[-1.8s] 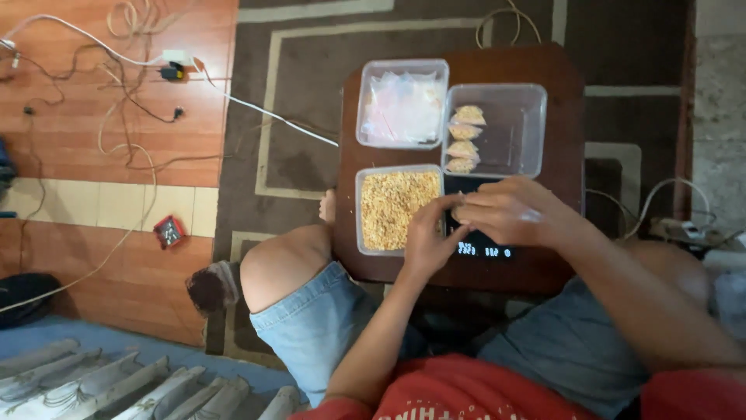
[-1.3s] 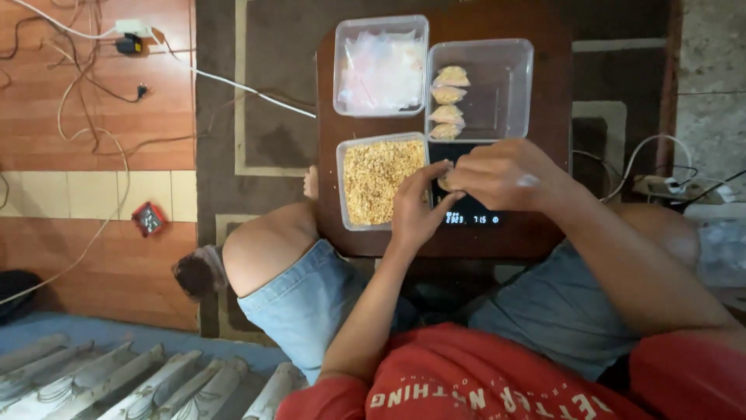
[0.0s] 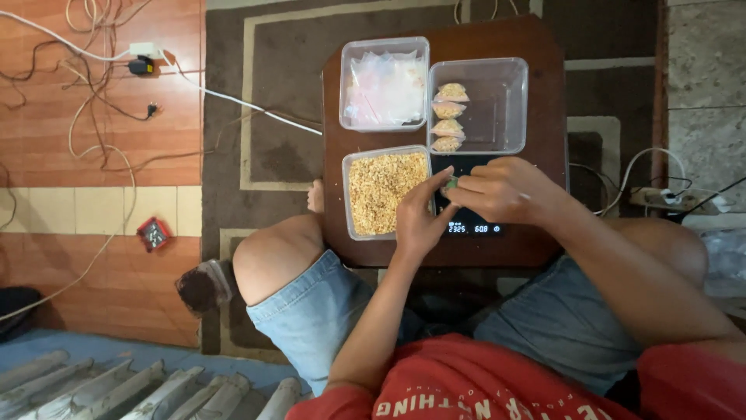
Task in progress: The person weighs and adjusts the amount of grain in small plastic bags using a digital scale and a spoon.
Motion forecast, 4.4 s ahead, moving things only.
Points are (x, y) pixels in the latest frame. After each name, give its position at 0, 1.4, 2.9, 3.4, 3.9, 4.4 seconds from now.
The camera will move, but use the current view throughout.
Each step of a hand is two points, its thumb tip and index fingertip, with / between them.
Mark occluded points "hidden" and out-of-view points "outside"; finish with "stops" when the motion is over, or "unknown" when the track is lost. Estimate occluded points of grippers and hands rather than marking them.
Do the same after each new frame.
green plastic spoon: (451, 184) hidden (404, 182) (412, 167) stops
small clear plastic bag: (449, 192) (450, 193) (443, 210) (454, 197) (448, 196) (448, 199)
left hand: (464, 202)/(451, 170) (465, 204)/(451, 173) (451, 205)/(451, 201) (451, 195)/(448, 171) (446, 191)/(447, 187) (443, 190)/(444, 193)
right hand: (453, 197)/(471, 201) (457, 187)/(478, 198) (402, 177)/(394, 145) (467, 206)/(455, 177) (449, 189)/(451, 190) (450, 185)/(451, 189)

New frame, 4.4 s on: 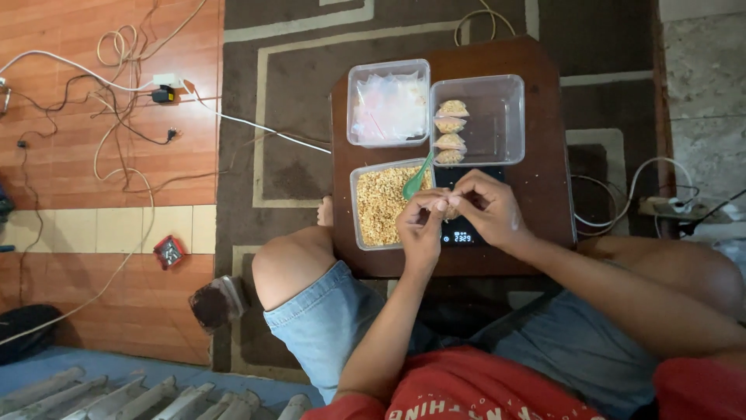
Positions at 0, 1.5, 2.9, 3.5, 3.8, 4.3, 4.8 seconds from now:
small clear plastic bag: (450, 209) (451, 213) (485, 155) stops
small clear plastic bag: hidden hidden hidden hidden hidden (370, 100) (420, 87)
left hand: (445, 200)/(446, 202) (450, 207)/(433, 219) (371, 194)/(371, 202) (380, 101)/(378, 95) (369, 106)/(354, 91) (368, 108)/(358, 103) (400, 89)/(387, 82)
right hand: (452, 195)/(453, 199) (453, 205)/(463, 207) (499, 152)/(498, 156) (489, 139)/(493, 140) (488, 124)/(493, 125) (482, 120)/(484, 123) (470, 110)/(471, 103)

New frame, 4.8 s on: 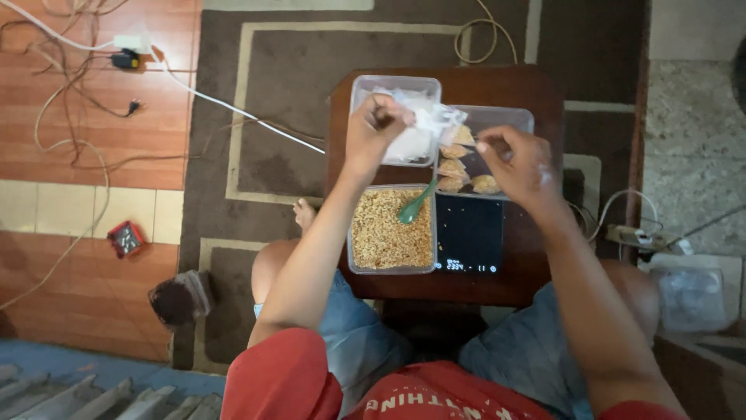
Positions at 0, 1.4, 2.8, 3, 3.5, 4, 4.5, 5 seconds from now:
small clear plastic bag: (434, 118) (462, 159) (449, 157) (449, 158) (448, 156) (462, 171) (454, 164) (414, 140)
left hand: (413, 117)/(399, 107) (474, 185)/(467, 143) (465, 172)/(447, 133) (462, 163)/(447, 134) (467, 166)/(450, 130) (461, 164)/(465, 148) (457, 182)/(461, 150) (433, 143)/(420, 115)
right hand: (480, 146)/(482, 138) (464, 161)/(473, 165) (466, 153)/(468, 152) (450, 165)/(458, 157) (453, 169)/(462, 166) (435, 189)/(439, 160) (449, 185)/(440, 176) (461, 162)/(455, 154)

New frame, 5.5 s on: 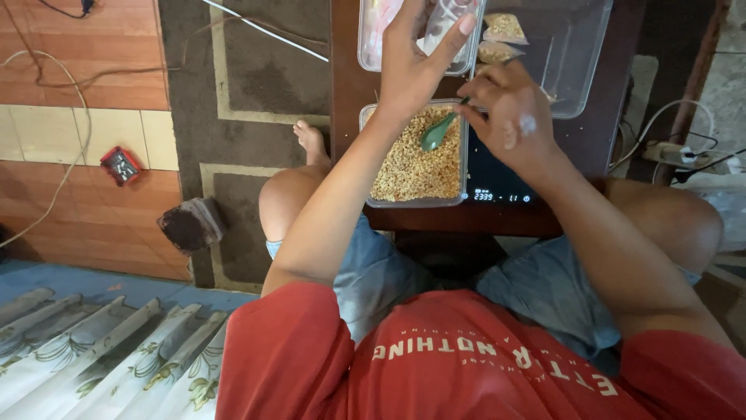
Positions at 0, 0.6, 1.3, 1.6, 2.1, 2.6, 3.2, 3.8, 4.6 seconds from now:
green plastic spoon: (439, 129) (439, 131) (425, 147) (439, 135) (447, 130) (508, 87) (647, 15) (621, 39) (630, 47)
small clear plastic bag: (448, 26) (453, 27) (454, 23) (451, 17) (448, 13) (457, 28) (511, 86) (515, 96) (513, 95)
left hand: (466, 23)/outside (472, 24)/(470, 10) (477, 27)/(468, 3) (472, 24)/(459, 1) (472, 15)/outside (479, 33)/outside (530, 110)/(534, 62) stops
right hand: (456, 109)/(464, 91) (461, 114)/(462, 100) (430, 139)/(421, 137) (450, 113)/(439, 119) (458, 103)/(447, 112) (534, 58)/(518, 64) outside outside/(592, 18) (619, 3)/(579, 34)

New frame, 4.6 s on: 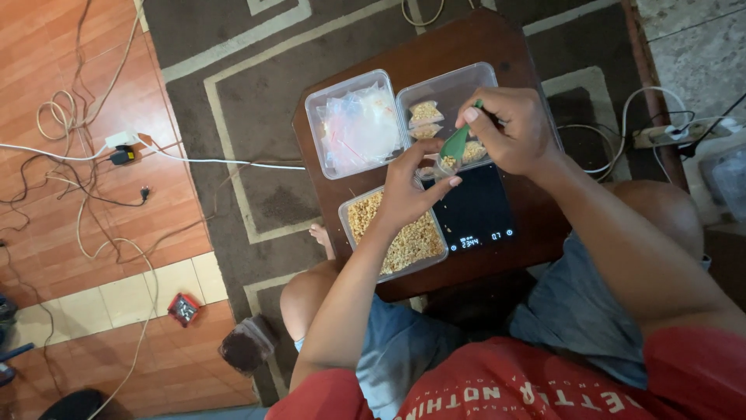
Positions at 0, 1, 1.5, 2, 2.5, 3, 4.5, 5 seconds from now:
green plastic spoon: (457, 142) (411, 237) (408, 236) (409, 227) (411, 222) (428, 205) (466, 157) (463, 161)
small clear plastic bag: (442, 170) (431, 157) (429, 155) (424, 150) (410, 143) (407, 145) (457, 183) (457, 185)
left hand: (459, 177)/(447, 144) (443, 161)/(436, 136) (442, 155)/(430, 128) (427, 148)/(417, 123) (410, 144)/(397, 117) (409, 145)/(396, 119) (466, 197)/(461, 163) (466, 198)/(462, 163)
right hand: (466, 99)/(455, 123) (411, 232)/(413, 231) (411, 229)/(409, 231) (411, 205)/(403, 210) (414, 197)/(409, 207) (430, 173)/(425, 182) (470, 125)/(465, 138) (464, 131)/(461, 145)

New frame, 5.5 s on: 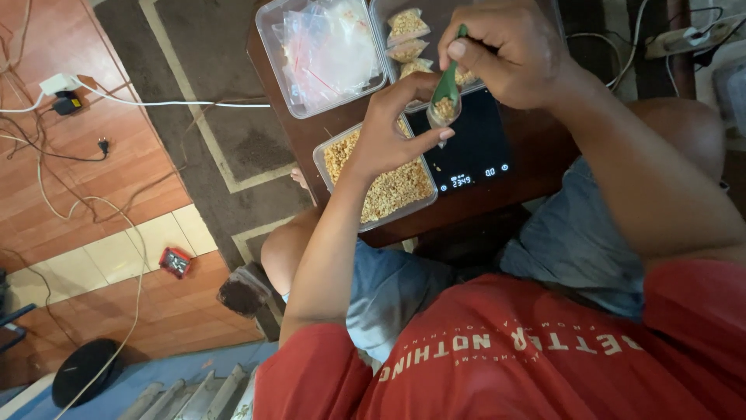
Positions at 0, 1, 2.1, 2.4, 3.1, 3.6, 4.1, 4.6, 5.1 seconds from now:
green plastic spoon: (448, 86) (445, 91) (397, 161) (401, 154) (412, 144) (457, 54) (453, 71) (449, 72) (446, 75)
small clear plastic bag: (443, 117) (440, 116) (402, 74) (400, 71) (401, 72) (437, 98) (440, 107) stops
left hand: (455, 128)/(448, 86) (453, 127)/(446, 88) (415, 81)/(401, 47) (408, 79)/(395, 47) (413, 80)/(401, 49) (450, 112)/(436, 66) (452, 125)/(444, 81) stops
right hand: (453, 50)/(443, 62) (448, 69)/(437, 70) (401, 150)/(400, 153) (402, 130)/(407, 147) (415, 106)/(416, 126) outside/(479, 13) (480, 25)/(465, 36) (474, 25)/(459, 40) (469, 37)/(456, 47)

